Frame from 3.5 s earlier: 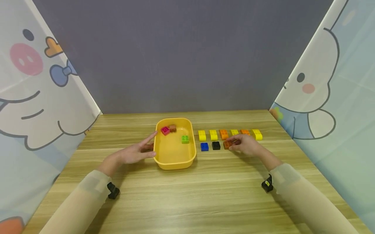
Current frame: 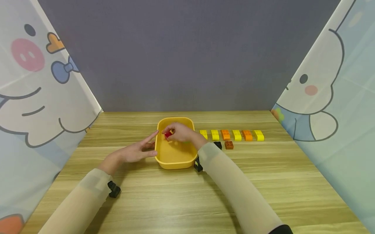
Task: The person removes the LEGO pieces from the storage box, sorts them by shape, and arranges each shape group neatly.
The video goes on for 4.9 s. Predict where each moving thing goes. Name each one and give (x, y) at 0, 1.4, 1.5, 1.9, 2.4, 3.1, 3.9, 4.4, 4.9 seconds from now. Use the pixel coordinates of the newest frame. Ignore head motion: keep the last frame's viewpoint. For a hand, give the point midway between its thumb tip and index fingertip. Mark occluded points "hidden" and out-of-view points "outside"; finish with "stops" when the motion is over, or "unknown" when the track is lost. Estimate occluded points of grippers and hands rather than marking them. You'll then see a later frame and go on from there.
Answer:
pink square LEGO brick: (168, 135) (171, 137) (173, 138) (183, 136) (204, 135) (233, 137) (240, 145) (241, 145) hidden
right hand: (163, 139) (169, 141) (170, 141) (180, 139) (204, 137) (234, 140) (243, 147) (243, 146) (221, 136)

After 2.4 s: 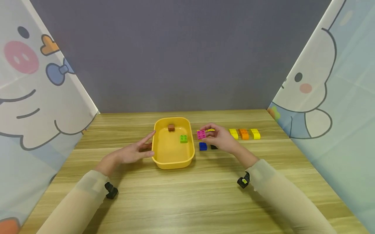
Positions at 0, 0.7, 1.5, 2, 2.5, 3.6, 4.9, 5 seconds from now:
pink square LEGO brick: (201, 135) (230, 136) (237, 144) (237, 144) hidden (237, 145) stops
right hand: (201, 137) (231, 139) (240, 146) (240, 145) (218, 135) (177, 142) (173, 144) (174, 143)

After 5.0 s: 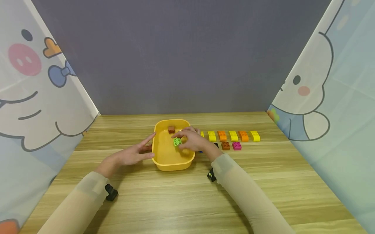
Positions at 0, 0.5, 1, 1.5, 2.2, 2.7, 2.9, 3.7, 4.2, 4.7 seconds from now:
lime green square LEGO brick: (177, 142) (176, 139) (192, 135) (226, 136) (249, 145) stops
right hand: (174, 145) (174, 142) (190, 137) (227, 137) (252, 146) (251, 147) (251, 146) (223, 131) (177, 128) (168, 130)

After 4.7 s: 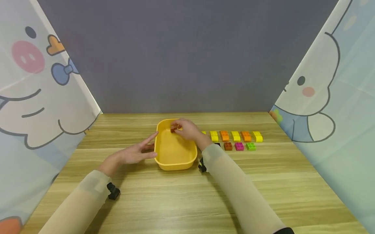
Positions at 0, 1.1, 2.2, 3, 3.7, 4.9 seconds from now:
brown square LEGO brick: (173, 129) (176, 134) (176, 132) (178, 128) (229, 137) (262, 146)
right hand: (171, 129) (171, 139) (171, 135) (175, 129) (230, 139) (265, 147)

